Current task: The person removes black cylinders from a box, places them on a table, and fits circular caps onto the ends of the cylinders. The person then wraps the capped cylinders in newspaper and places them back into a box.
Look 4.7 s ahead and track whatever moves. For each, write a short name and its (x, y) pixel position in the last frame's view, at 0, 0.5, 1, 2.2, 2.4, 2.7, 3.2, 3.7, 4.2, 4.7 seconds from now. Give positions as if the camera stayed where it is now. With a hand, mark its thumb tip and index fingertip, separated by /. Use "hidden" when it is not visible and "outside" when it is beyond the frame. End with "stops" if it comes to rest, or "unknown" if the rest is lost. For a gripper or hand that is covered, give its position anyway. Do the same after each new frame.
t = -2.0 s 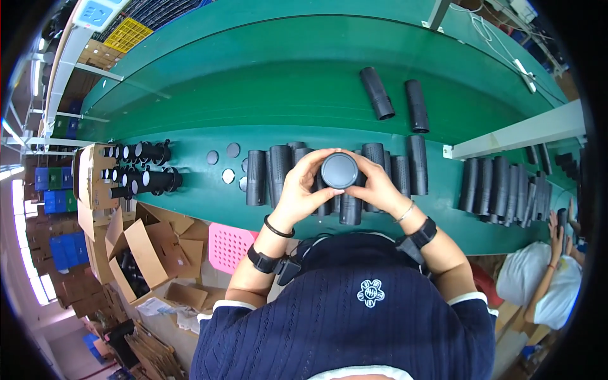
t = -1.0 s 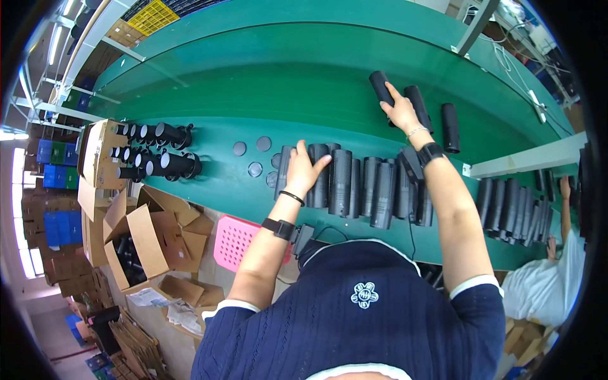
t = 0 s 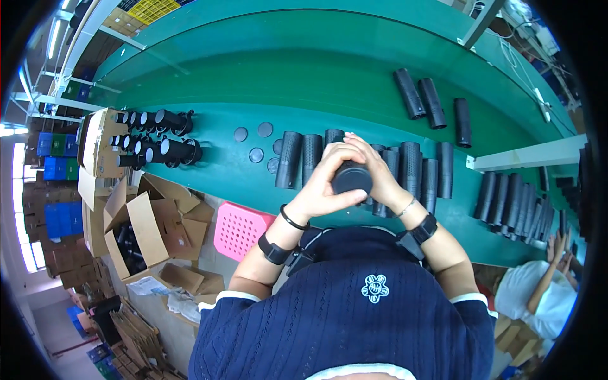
black cylinder: (409, 93) (409, 93) (409, 93) (409, 93) (409, 93) (434, 98) (415, 94) (405, 100) stops
black cylinder: (351, 179) (349, 149) (350, 150) (378, 94) stops
black cylinder: hidden hidden hidden (339, 153) (345, 156) (339, 157) (317, 144) (304, 173) (257, 169) (331, 73)
left hand: (365, 199)/(362, 162) (310, 143)/(325, 124) (336, 153)/(340, 125) (354, 179)/(348, 145) (353, 174)/(348, 147) (355, 180)/(345, 139) (323, 159)/(322, 127) (317, 199)/(331, 147) (306, 201)/(310, 172) (295, 140)/(282, 129)
right hand: (351, 174)/(347, 140) (372, 168)/(367, 133) (370, 169)/(371, 136) (372, 114)/(368, 91) (399, 136)/(391, 118) (442, 120)/(449, 106) (411, 116)/(422, 89) (351, 184)/(354, 154) (314, 164)/(323, 147) (343, 100)/(368, 81)

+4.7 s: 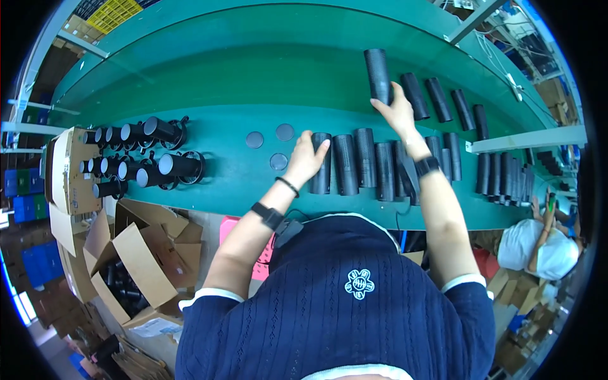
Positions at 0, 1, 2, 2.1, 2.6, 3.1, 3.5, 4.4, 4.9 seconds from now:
black cylinder: (378, 76) (408, 99) stops
black cylinder: (321, 163) (335, 178) (339, 179) (339, 181) (335, 178) (332, 175) (333, 178) (346, 149) (353, 69)
left hand: (328, 143)/(308, 132) (344, 197)/(336, 168) (341, 203)/(339, 167) (341, 203)/(340, 167) (338, 198)/(334, 169) (334, 194)/(335, 170) (338, 204)/(334, 171) (297, 140)/(299, 124) (341, 151)/(328, 141)
right hand: (374, 101)/(393, 83) (341, 179)/(334, 161) (336, 201)/(338, 167) (336, 201)/(338, 167) (335, 197)/(335, 166) (341, 186)/(332, 168) (334, 202)/(334, 170) (324, 194)/(329, 144) (344, 95)/(356, 69)

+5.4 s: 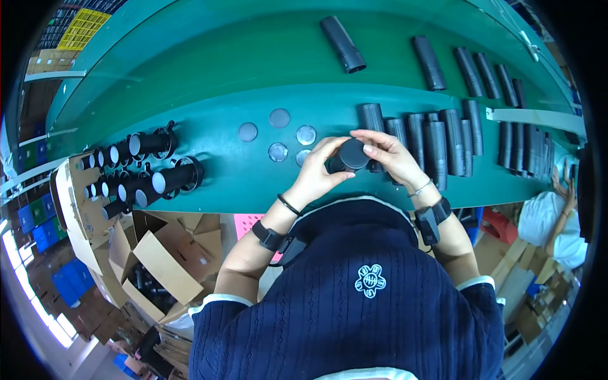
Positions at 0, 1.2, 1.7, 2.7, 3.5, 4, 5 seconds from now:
black cylinder: (349, 157) (292, 68) (338, 33) stops
black cylinder: (372, 123) (372, 123) (372, 123) (340, 151) (330, 174) (267, 79) (286, 45)
left hand: (353, 174)/(348, 138) (254, 137)/(274, 126) (288, 139)/(298, 132) (349, 165)/(336, 128) (334, 168)/(340, 153) (230, 139)/(247, 125) (367, 136)/(366, 132)
right hand: (365, 147)/(354, 133) (306, 102)/(306, 63) (351, 88)/(364, 65) (365, 142)/(354, 128) (352, 168)/(344, 152) (291, 108)/(288, 71) (387, 159)/(405, 134)

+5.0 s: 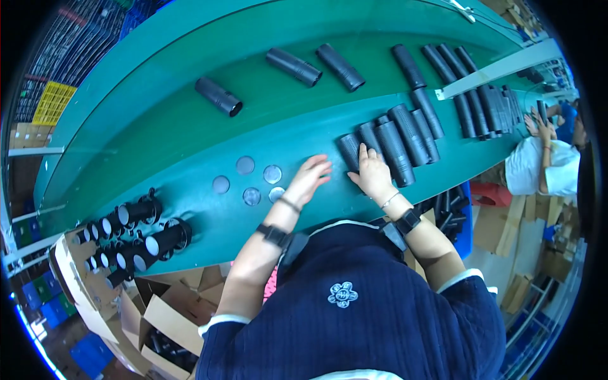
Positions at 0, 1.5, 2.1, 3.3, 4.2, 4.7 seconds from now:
black cylinder: (352, 155) (296, 203) (248, 180) (208, 111) stops
black cylinder: (371, 142) (371, 142) (371, 142) (318, 185) (285, 202) (171, 148)
left hand: (327, 160)/(327, 156) (292, 190)/(292, 172) (229, 186)/(245, 173) (325, 187)/(312, 162) (244, 193)/(268, 184) (182, 138)/(170, 143)
right hand: (352, 175)/(363, 145) (308, 210)/(299, 174) (281, 192)/(262, 153) (335, 163)/(326, 157) (311, 220)/(296, 183) (316, 172)/(313, 150)

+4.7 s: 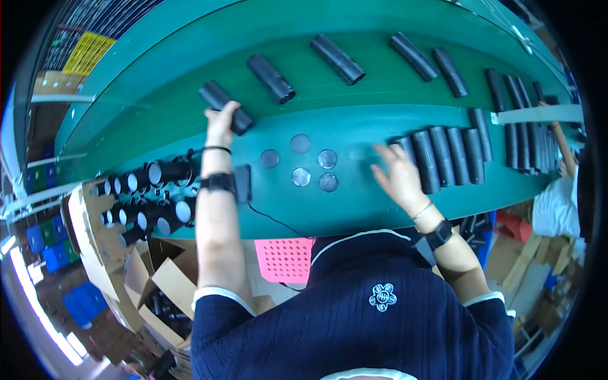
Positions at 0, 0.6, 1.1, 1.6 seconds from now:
black cylinder: (226, 107) (226, 89) stops
black cylinder: (405, 155) (383, 166) (382, 191) (371, 175)
left hand: (242, 100)/(224, 102) (334, 146)/(326, 112) (390, 210)/(384, 173) (377, 180)/(376, 160)
right hand: (380, 167)/(383, 144) (377, 186)/(391, 152) (394, 190)/(388, 179) (384, 177)/(380, 162)

